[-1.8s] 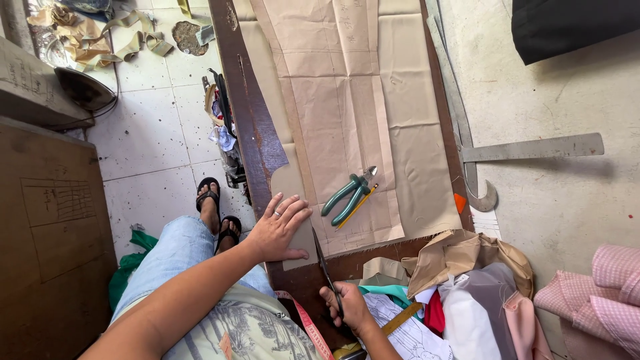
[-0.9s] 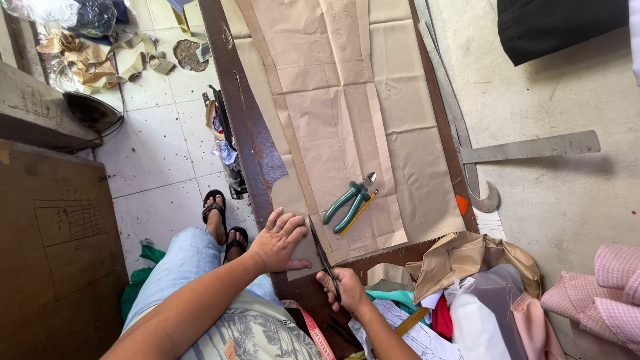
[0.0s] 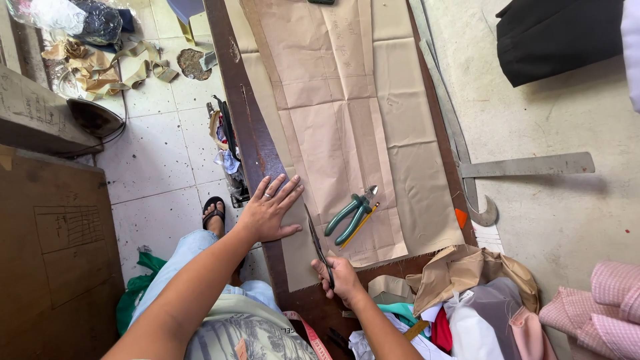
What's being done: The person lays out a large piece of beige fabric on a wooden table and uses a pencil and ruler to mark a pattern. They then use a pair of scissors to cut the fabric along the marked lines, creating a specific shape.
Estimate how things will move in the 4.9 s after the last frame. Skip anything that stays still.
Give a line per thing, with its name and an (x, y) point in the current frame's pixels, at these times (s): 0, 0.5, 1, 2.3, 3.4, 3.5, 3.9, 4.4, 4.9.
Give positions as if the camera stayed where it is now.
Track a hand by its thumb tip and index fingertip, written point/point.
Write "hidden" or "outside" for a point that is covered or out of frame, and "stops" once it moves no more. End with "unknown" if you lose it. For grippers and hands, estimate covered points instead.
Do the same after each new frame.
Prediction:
black-handled scissors: (319, 250) (314, 239) (311, 227) (299, 185) (292, 186) (292, 181) (295, 181) (323, 227) (360, 236)
left hand: (301, 229)/(302, 188) (300, 230)/(294, 193) (299, 232)/(293, 196) (290, 226)/(294, 201) (324, 100)/(327, 75) (319, 88)/(322, 63) (287, 52)/(271, 23) (324, 119)/(333, 87) (320, 208)/(344, 188)
right hand: (311, 260)/(321, 276) (305, 249)/(318, 264) (301, 235)/(313, 251) (290, 194)/(299, 211) (280, 189)/(291, 203) (278, 188)/(292, 204) (284, 195)/(298, 209) (316, 246)/(317, 242) (336, 252)/(344, 260)

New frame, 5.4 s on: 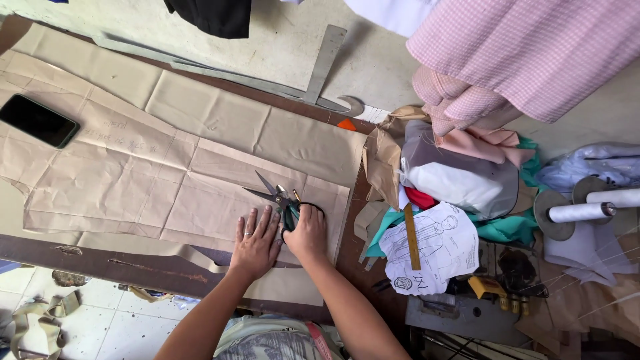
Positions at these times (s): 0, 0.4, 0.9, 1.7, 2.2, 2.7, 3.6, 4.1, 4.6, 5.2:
black-handled scissors: (282, 202) (290, 206) (264, 196) (336, 216) (342, 250) (335, 248) (213, 248) (212, 245) (201, 243) (187, 240)
left hand: (281, 243)/(278, 215) (288, 246)/(287, 225) (218, 212)/(220, 200) (245, 235)/(243, 214) (294, 279)/(308, 262) (232, 251)/(236, 234) (177, 246)/(140, 227) (179, 246)/(142, 225) (180, 247)/(132, 230) (178, 247)/(145, 242)
right hand: (288, 230)/(300, 211) (297, 230)/(303, 208) (265, 217)/(280, 201) (315, 231)/(340, 221) (337, 268)/(346, 268) (326, 272)/(342, 265) (214, 260)/(235, 259) (218, 257)/(235, 254) (202, 257)/(226, 250) (191, 256)/(206, 253)

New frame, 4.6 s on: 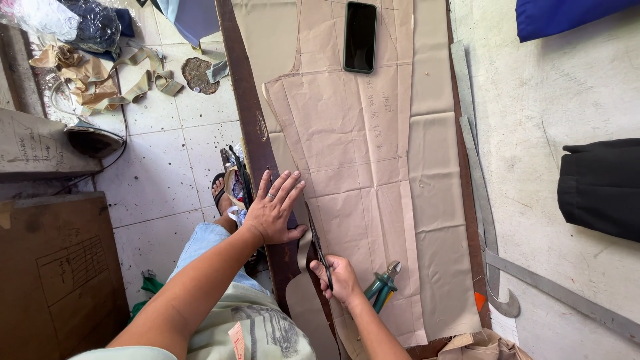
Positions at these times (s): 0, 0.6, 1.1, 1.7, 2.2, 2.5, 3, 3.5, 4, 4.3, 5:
black-handled scissors: (319, 248) (314, 230) (309, 210) (305, 187) (300, 173) (303, 173) (303, 173) (300, 166) (301, 166) (296, 153) (290, 142)
narrow beige fabric strip: (286, 162) (286, 162) (286, 162) (286, 162) (286, 162) (286, 162) (292, 181) (291, 180) (290, 178) stops
left hand: (305, 228)/(304, 181) (305, 227)/(297, 197) (307, 225)/(298, 194) (301, 224)/(297, 195) (287, 200)/(288, 182) (276, 116)/(282, 92) (271, 91)/(264, 86) (261, 89)/(257, 90) (267, 91)/(251, 77) (261, 86)/(251, 77) (259, 85)/(250, 74)
right hand: (310, 261)/(324, 275) (303, 245)/(310, 255) (302, 226)/(311, 239) (296, 196)/(308, 214) (291, 187)/(305, 199) (294, 184)/(308, 197) (293, 183)/(306, 197) (292, 175)/(304, 189) (293, 180)/(300, 190) (288, 163)/(305, 179) (281, 156)/(298, 171)

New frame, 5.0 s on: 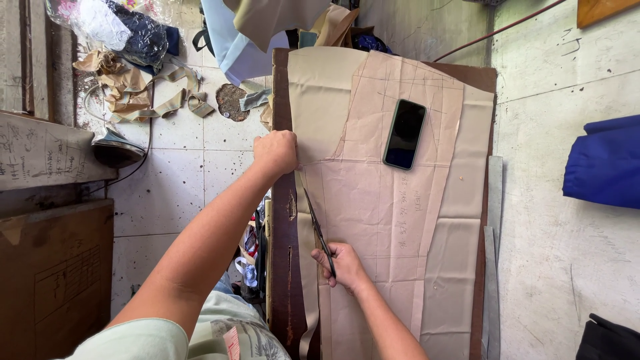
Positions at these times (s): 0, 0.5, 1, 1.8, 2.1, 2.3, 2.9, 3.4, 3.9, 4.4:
black-handled scissors: (319, 233) (316, 221) (314, 218) (307, 202) (306, 193) (300, 212) outside outside outside outside
narrow beige fabric strip: (307, 248) (306, 245) (307, 253) (305, 254) (305, 252) (308, 269) (304, 265) (304, 295) (273, 240) hidden
left hand: (299, 165)/(292, 152) (297, 164)/(293, 156) (296, 193)/(291, 170) (301, 210)/(295, 184) (300, 209)/(295, 183) (295, 210)/(286, 182) (303, 347)/(321, 332) (278, 344)/(282, 334) (202, 256)/(202, 248) outside
right hand: (308, 248)/(322, 263) (308, 236)/(321, 255) (306, 228)/(315, 247) (299, 213)/(309, 231) (299, 202)/(308, 223) (289, 223)/(302, 237) outside outside outside outside

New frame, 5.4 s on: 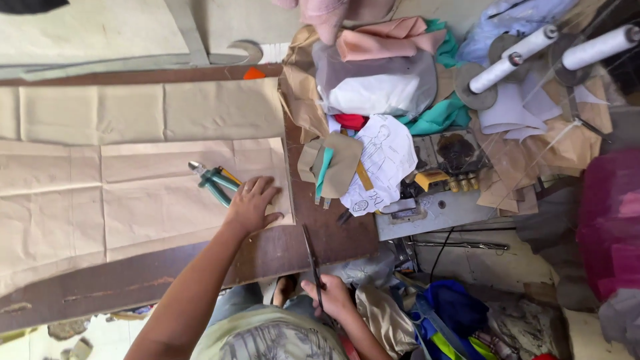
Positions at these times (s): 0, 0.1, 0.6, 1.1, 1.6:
black-handled scissors: (313, 266) (308, 263) (297, 252) (300, 247) (296, 237)
left hand: (281, 217)/(278, 190) (281, 215)/(281, 181) (283, 213)/(283, 166) unknown
right hand: (303, 281)/(315, 294) (298, 276)/(311, 290) (285, 263)/(292, 280) (287, 264)/(297, 278) (285, 252)/(299, 268)

